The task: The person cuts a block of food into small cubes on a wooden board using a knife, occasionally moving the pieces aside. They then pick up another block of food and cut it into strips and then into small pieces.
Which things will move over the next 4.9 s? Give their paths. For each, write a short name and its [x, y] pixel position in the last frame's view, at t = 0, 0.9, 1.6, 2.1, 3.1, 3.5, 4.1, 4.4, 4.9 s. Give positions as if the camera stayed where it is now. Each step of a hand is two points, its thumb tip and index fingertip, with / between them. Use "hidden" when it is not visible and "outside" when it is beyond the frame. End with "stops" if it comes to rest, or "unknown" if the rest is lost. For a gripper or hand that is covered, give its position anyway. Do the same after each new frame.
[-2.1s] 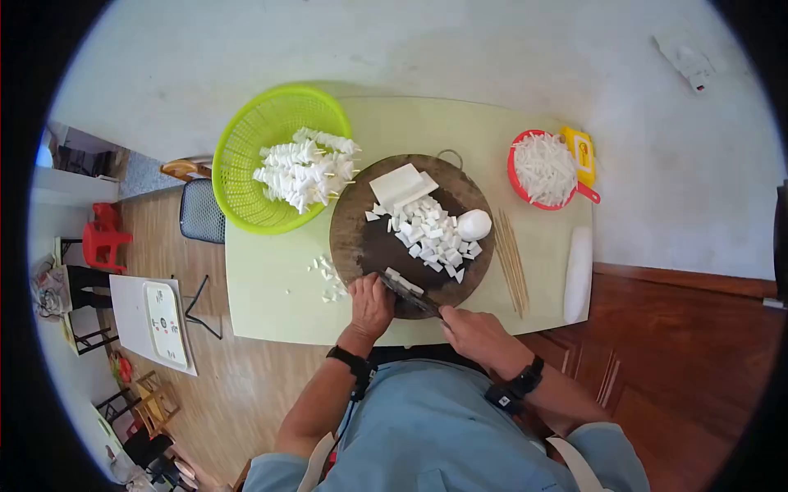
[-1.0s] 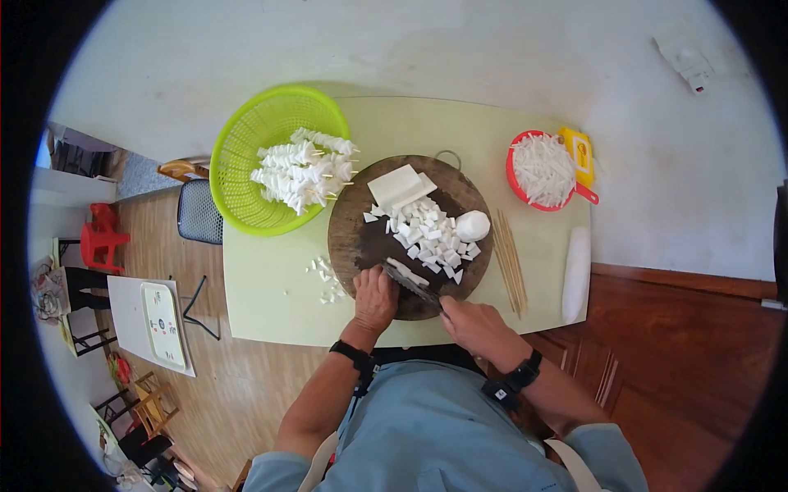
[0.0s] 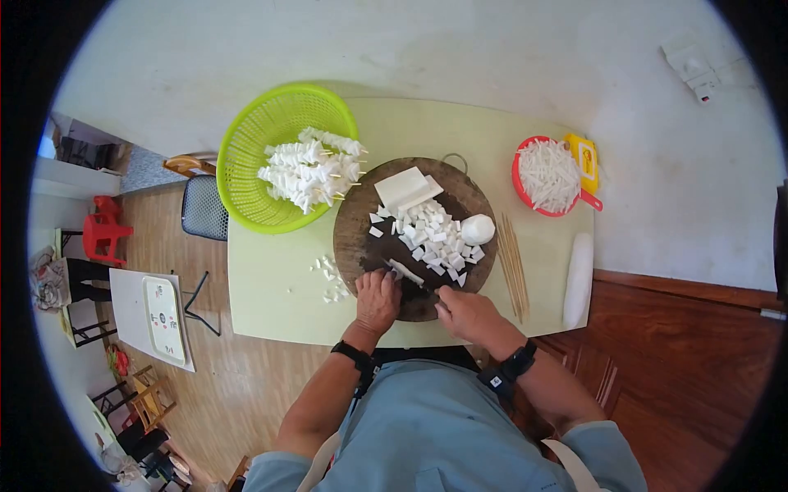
dark-bladed kitchen knife: [410, 278] [405, 279] [413, 296] [406, 290] [410, 302] [403, 294] [411, 294] [413, 295] [413, 274]
right hand: [439, 312]/[442, 298] [436, 310]/[442, 300] [444, 326]/[449, 317] [441, 323]/[443, 309] [441, 334]/[444, 321] [434, 326]/[439, 315] [443, 328]/[447, 316] [444, 328]/[449, 319] [435, 308]/[442, 299]

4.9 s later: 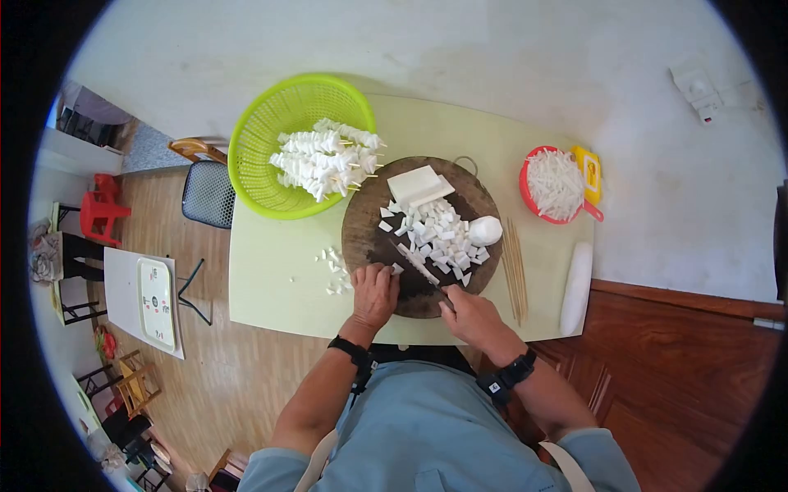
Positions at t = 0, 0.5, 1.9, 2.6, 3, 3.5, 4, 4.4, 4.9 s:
dark-bladed kitchen knife: [421, 269] [417, 292] [412, 281] [419, 295] [410, 285] [422, 267] [438, 269] [434, 279] [437, 268]
left hand: [395, 278]/[391, 267] [393, 280]/[388, 269] [393, 279]/[388, 269] [391, 279]/[387, 273] [391, 279]/[387, 272] [395, 278]/[390, 270] [400, 262]/[393, 244] [399, 295]/[398, 279] [452, 318]/[454, 271]
right hand: [441, 305]/[448, 296] [445, 328]/[453, 318] [432, 312]/[440, 302] [440, 329]/[446, 318] [431, 320]/[440, 312] [434, 302]/[439, 287] [453, 311]/[461, 297] [463, 316]/[477, 306] [465, 307]/[476, 293]

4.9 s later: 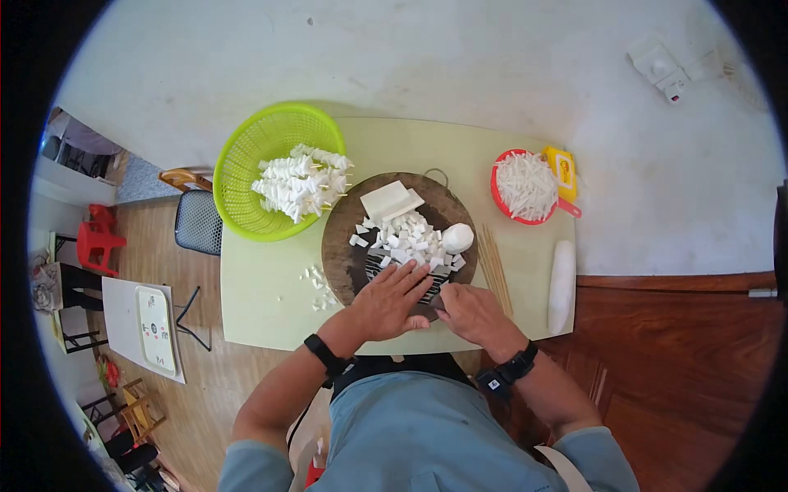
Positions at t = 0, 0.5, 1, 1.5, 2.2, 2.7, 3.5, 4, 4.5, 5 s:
dark-bladed kitchen knife: [410, 277] [409, 274] [431, 279] [456, 291] [453, 318] [431, 320] [398, 249] [417, 274] [414, 302] [403, 305]
thick white radish block: [384, 199] [384, 199] [384, 199] [384, 199] [391, 198] [371, 225] [355, 306] [380, 284] [386, 292] [389, 290]
left hand: [428, 323]/[427, 278] [439, 321]/[441, 272] [430, 301]/[430, 256] [394, 253]/[391, 233] [393, 227]/[379, 180] [382, 243]/[365, 212] [351, 307]/[356, 302] [383, 291]/[374, 291] [387, 305]/[371, 289] [385, 302]/[379, 289]
right hand: [441, 313]/[450, 298] [442, 310]/[452, 294] [455, 311]/[465, 298] [481, 332]/[493, 321] [473, 358]/[487, 347] [445, 344]/[452, 329] [423, 276]/[427, 264] [440, 310]/[444, 298] [435, 331]/[435, 313] [430, 338]/[429, 321]

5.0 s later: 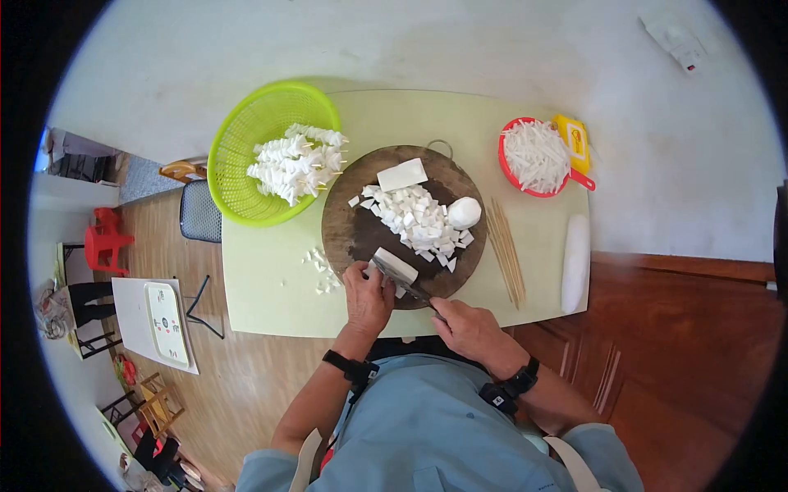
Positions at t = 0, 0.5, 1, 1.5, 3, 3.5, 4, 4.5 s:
left hand: [389, 283]/[382, 270] [388, 283]/[382, 270] [388, 283]/[378, 265] [382, 282]/[373, 267] [383, 283]/[365, 267] [384, 283]/[365, 267] [396, 278]/[363, 253] [391, 271]/[364, 252]
right hand: [437, 321]/[436, 303] [435, 320]/[439, 307] [436, 322]/[440, 307] [432, 325]/[431, 307] [421, 309]/[431, 300] [417, 308]/[426, 299] [439, 309]/[449, 300] [430, 306]/[441, 297]

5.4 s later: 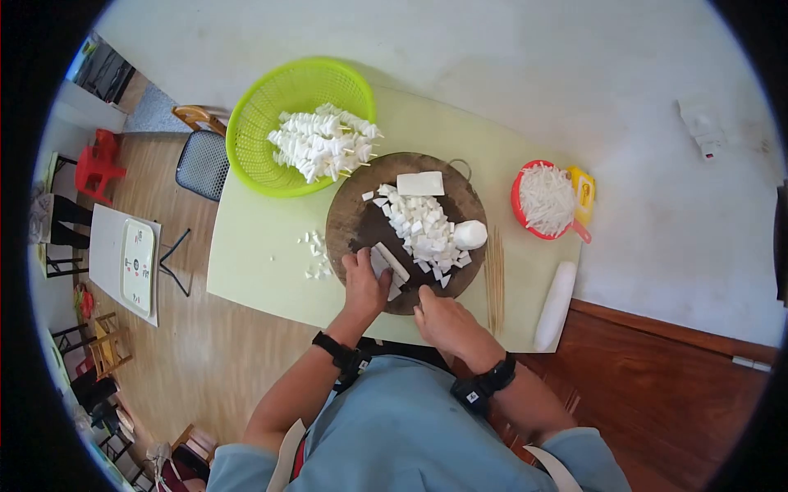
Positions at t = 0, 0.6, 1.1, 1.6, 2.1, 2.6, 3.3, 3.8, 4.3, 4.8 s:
dark-bladed kitchen knife: [405, 276] [404, 272] [402, 289] [412, 276] [419, 293] [415, 279] [397, 296] [397, 297] [392, 287] [401, 293]
left hand: [385, 273]/[368, 248] [387, 272]/[365, 248] [372, 279]/[361, 273] [371, 276]/[360, 266] [424, 280]/[400, 280] [382, 234]/[377, 233] [373, 276]/[364, 277] stops
right hand: [416, 309]/[426, 303] [421, 311]/[431, 304] [421, 325]/[432, 321] [425, 309]/[433, 302] [423, 313]/[430, 305] [429, 315]/[435, 302] [415, 334]/[424, 324] [413, 329]/[424, 322] [407, 318]/[416, 311] [413, 327]/[421, 316]

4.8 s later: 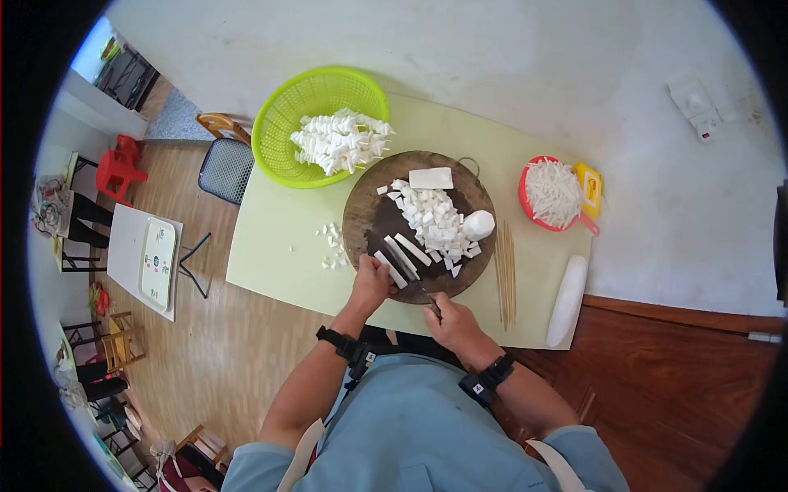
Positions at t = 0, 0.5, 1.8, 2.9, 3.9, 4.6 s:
dark-bladed kitchen knife: [412, 278] [404, 279] [445, 258] [456, 284] [450, 289] [429, 277]
left hand: [387, 264]/[380, 265] [381, 266]/[367, 259] [386, 273]/[400, 260] [413, 291]/[421, 257] [391, 283]/[407, 241] [399, 286]/[388, 244]
right hand: [424, 311]/[431, 301] [421, 310]/[428, 303] [451, 303]/[458, 294] [460, 324]/[467, 320] [455, 328]/[463, 323] [429, 318]/[441, 313]

